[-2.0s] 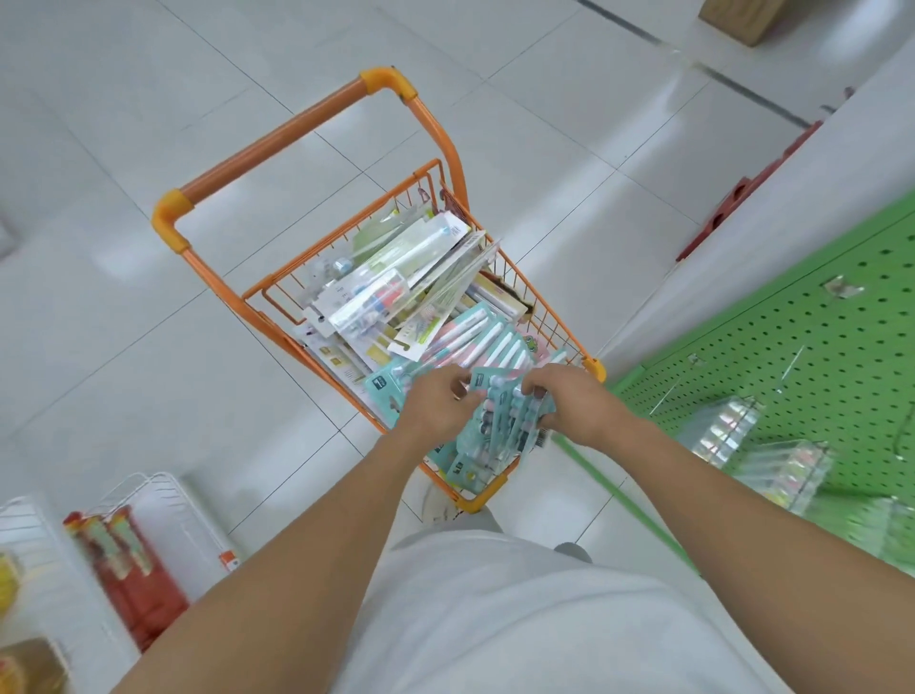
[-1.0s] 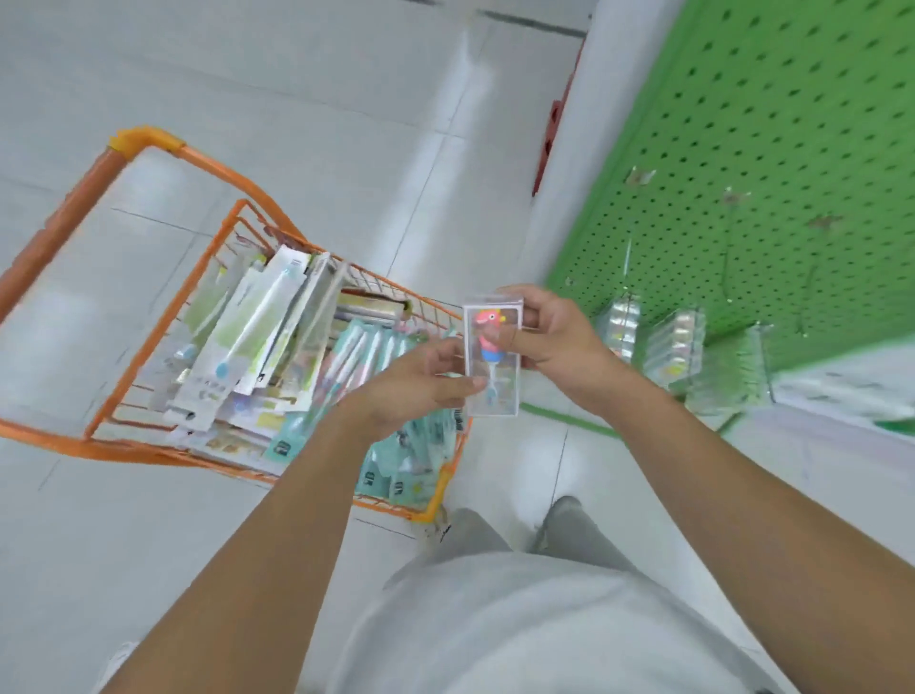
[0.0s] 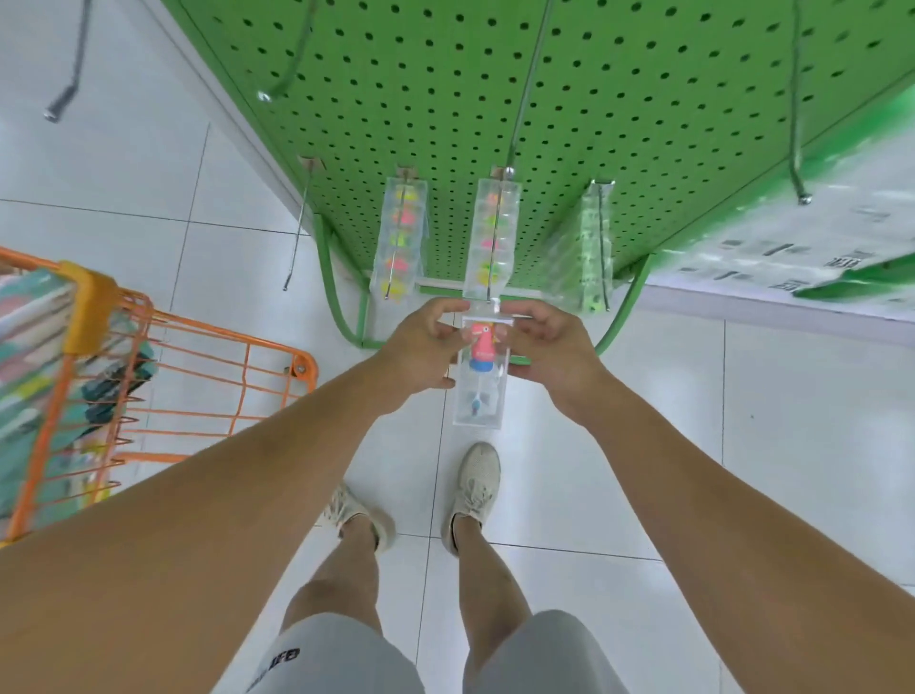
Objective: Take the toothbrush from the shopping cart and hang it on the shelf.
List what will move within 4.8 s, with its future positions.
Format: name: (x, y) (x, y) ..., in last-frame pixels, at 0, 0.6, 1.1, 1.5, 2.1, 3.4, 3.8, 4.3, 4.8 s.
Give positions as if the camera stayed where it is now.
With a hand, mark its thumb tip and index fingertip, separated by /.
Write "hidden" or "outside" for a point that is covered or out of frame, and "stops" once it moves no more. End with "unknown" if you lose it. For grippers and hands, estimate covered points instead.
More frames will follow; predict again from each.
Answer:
clear box with pink and blue child's toothbrush: (482, 369) (484, 317) (484, 301) stops
teal toothbrush multipack: outside outside outside outside outside (271, 381) (302, 346) (305, 314) (303, 225)
teal toothbrush multipack: hidden hidden hidden hidden outside (106, 386) (178, 345) (203, 333) (225, 309)
left hand: (474, 332)/(474, 310) (461, 311)/(454, 289) (267, 390)/(266, 388) outside outside (98, 325)/(87, 328) (132, 316)/(153, 328) (153, 324)/(170, 337) (188, 292)/(203, 305)
right hand: (494, 333)/(495, 313) (492, 300)/(512, 285) (327, 383)/(332, 373) outside outside (292, 317)/(267, 307) (322, 298)/(310, 289) (328, 275)/(316, 269) (339, 193)/(336, 201)

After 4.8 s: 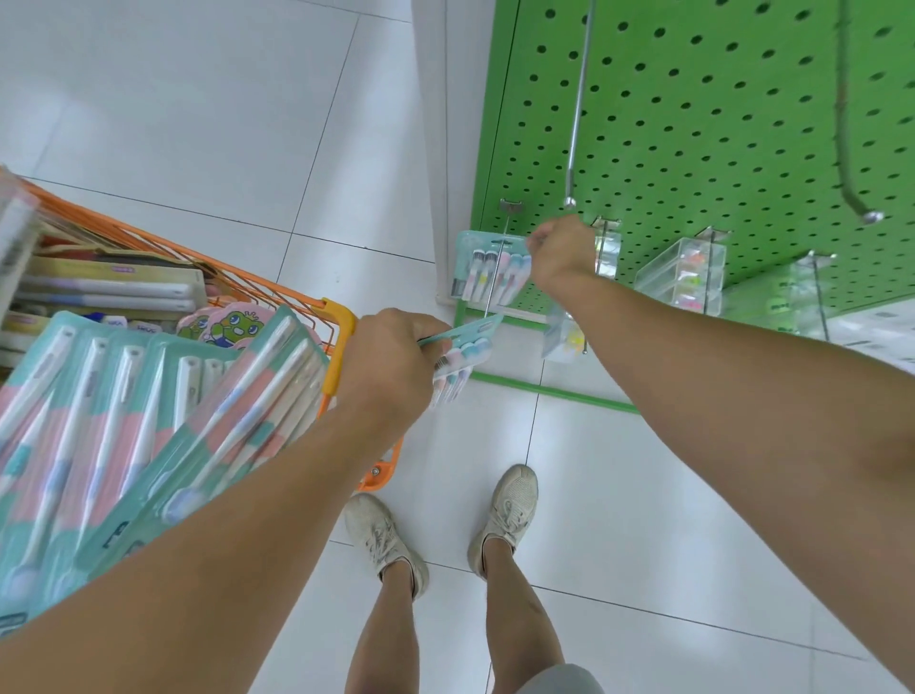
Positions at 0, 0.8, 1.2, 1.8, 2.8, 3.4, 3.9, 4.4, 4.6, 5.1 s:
teal toothbrush multipack: (490, 268) (502, 237) stops
teal toothbrush multipack: (457, 358) (481, 377) (483, 338) (496, 257) stops
teal toothbrush multipack: hidden hidden hidden hidden (208, 537) (387, 488) (584, 483) (496, 388) (481, 365) (499, 281)
teal toothbrush multipack: hidden hidden hidden hidden (213, 480) (241, 442) (403, 485) (399, 421) (408, 425) (441, 404)
left hand: (433, 339)/(443, 353) (456, 356)/(429, 313) (457, 370)/(439, 336) (451, 341)/(451, 327) (84, 544)/(17, 624) (156, 311)/(98, 369) (397, 368)/(315, 406) (365, 368)/(340, 406) (382, 364)/(366, 394) (435, 349)/(387, 367)
right hand: (542, 242)/(532, 248) (520, 337)/(528, 350) (525, 304)/(538, 325) (546, 271)/(545, 261) (265, 492)/(226, 467) (455, 361)/(452, 299) (646, 374)/(628, 364) (524, 336)/(516, 340) (516, 328)/(505, 331) (539, 247)/(540, 260)

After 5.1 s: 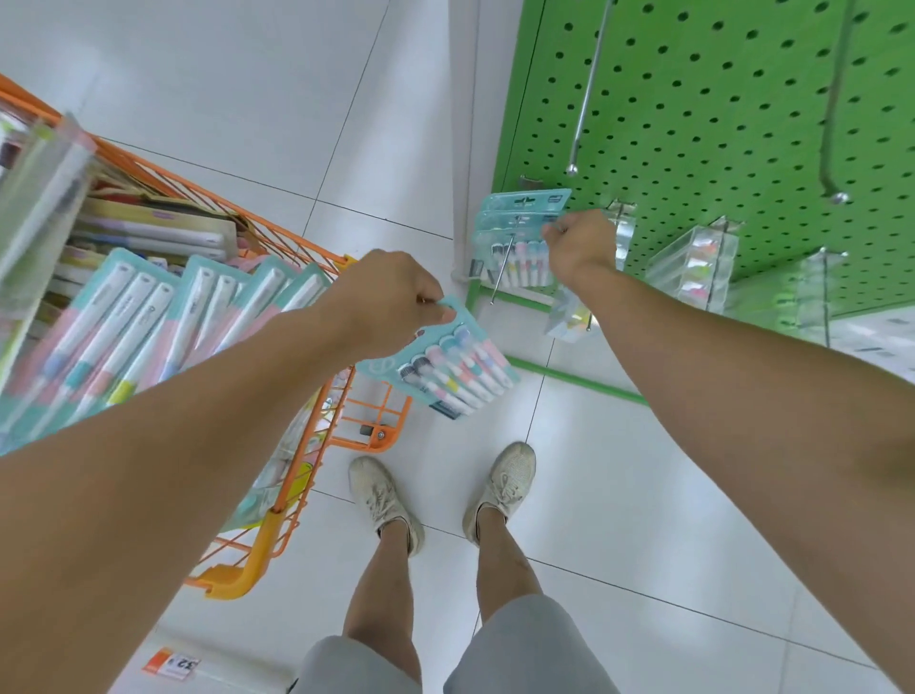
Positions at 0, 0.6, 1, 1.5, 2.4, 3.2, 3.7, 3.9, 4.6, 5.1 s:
teal toothbrush multipack: (448, 365) (474, 377) (490, 343) (489, 331) (508, 257) stops
teal toothbrush multipack: hidden hidden hidden hidden hidden (251, 416) (135, 401) (260, 317) (492, 346) (505, 281)
teal toothbrush multipack: hidden hidden hidden hidden hidden (165, 406) (36, 357) outside (402, 383) (429, 369)
left hand: (445, 309)/(400, 321) (485, 333)/(479, 333) (461, 336)/(449, 294) (456, 346)/(439, 318) (452, 297)/(447, 282) (150, 467)/(113, 448) outside outside (417, 320)/(410, 326) (446, 311)/(441, 315)
right hand: (554, 224)/(554, 237) (495, 342)/(511, 347) (529, 328)/(529, 336) (534, 313)/(521, 317) (538, 256)/(556, 279) (243, 508)/(234, 465) (154, 338)/(139, 329) (358, 263)/(300, 234) (523, 310)/(517, 302) (537, 268)/(530, 276)

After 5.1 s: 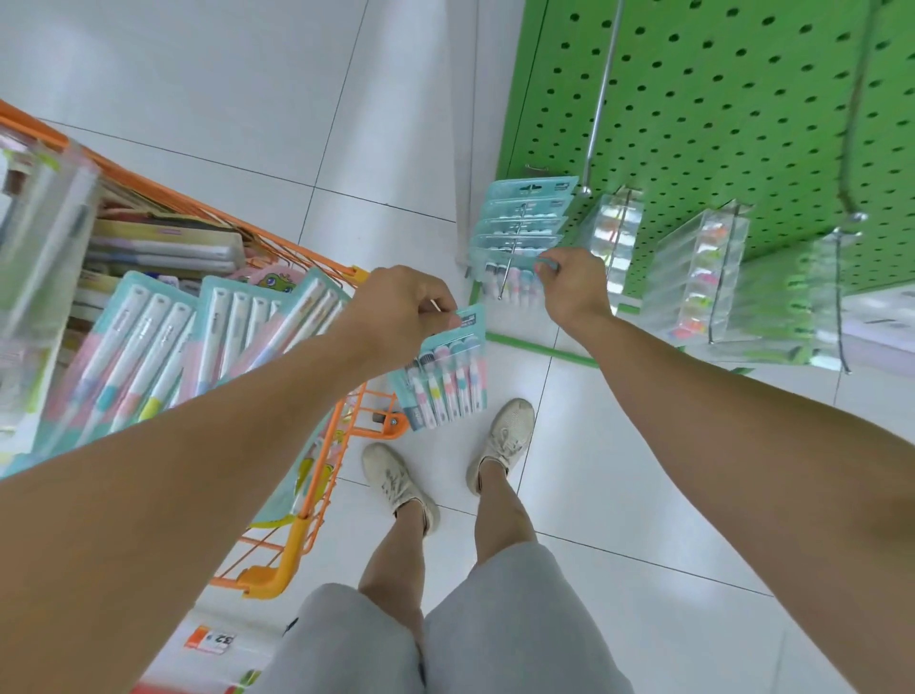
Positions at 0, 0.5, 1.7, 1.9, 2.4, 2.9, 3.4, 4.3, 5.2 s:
teal toothbrush multipack: (440, 372) (462, 367) (503, 309) (500, 282) (503, 269) stops
teal toothbrush multipack: hidden hidden hidden hidden hidden (271, 403) (271, 431) (300, 352) (500, 337)
teal toothbrush multipack: hidden hidden hidden hidden hidden (200, 385) (233, 413) (113, 383) (437, 396)
left hand: (456, 317)/(451, 321) (493, 321)/(487, 322) (417, 317)/(423, 298) (415, 323)/(422, 306) (257, 356)/(244, 332) (189, 514)/(169, 492) (193, 522)/(199, 498) outside/(15, 333) (411, 347)/(384, 370)
right hand: (544, 263)/(537, 271) (497, 339)/(502, 337) (531, 296)/(534, 317) (539, 269)/(550, 283) (455, 295)/(464, 284) (233, 452)/(194, 418) (256, 449)/(247, 438) (330, 310)/(362, 320) (529, 318)/(544, 327)

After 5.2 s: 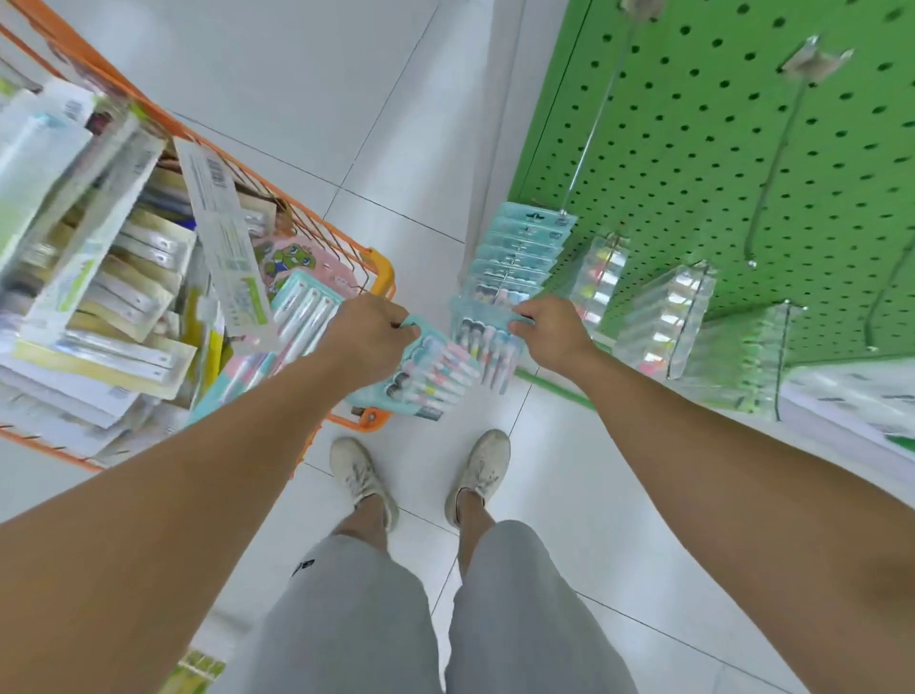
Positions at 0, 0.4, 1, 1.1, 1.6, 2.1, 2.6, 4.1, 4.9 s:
teal toothbrush multipack: (486, 341) (493, 317) (496, 298) stops
teal toothbrush multipack: (422, 372) (427, 383) (479, 364) (480, 377) (483, 324) (479, 315) (493, 312) stops
teal toothbrush multipack: (272, 343) (272, 343) (272, 343) (272, 343) (272, 343) (272, 343) (275, 385) (460, 337) (478, 338)
left hand: (407, 327)/(381, 338) (423, 340)/(394, 352) (500, 338)/(489, 340) (502, 341)/(488, 342) (445, 361)/(431, 330) (423, 355)/(416, 333) (196, 443)/(160, 423) (405, 345)/(423, 311) (417, 376)/(409, 369)
right hand: (515, 326)/(526, 337) (523, 301)/(538, 319) (492, 350)/(500, 350) (498, 348)/(519, 358) (511, 317)/(526, 329) (510, 314)/(537, 323) (237, 400)/(214, 373) (497, 306)/(488, 297) (513, 320)/(528, 319)

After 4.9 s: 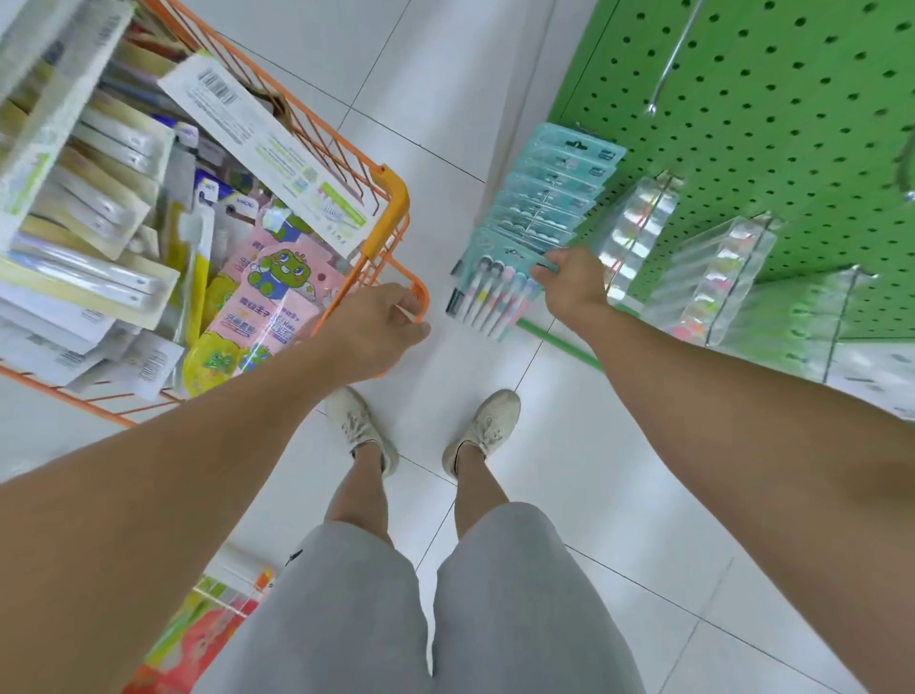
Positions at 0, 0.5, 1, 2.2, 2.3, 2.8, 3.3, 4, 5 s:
teal toothbrush multipack: (497, 285) (502, 277) (513, 260) stops
white-green pack with pink toothbrush: (269, 153) (269, 153) (240, 142) (202, 209) (189, 215) (154, 129) (510, 317) outside outside
left hand: (429, 321)/(421, 312) (430, 315)/(426, 307) (169, 209)/(164, 205) outside outside outside unknown
right hand: (539, 267)/(555, 268) (536, 271)/(566, 281) (219, 236)/(245, 201) (67, 183)/(77, 168) (44, 191)/(65, 186) outside/(7, 124) (446, 435)/(427, 390) outside outside

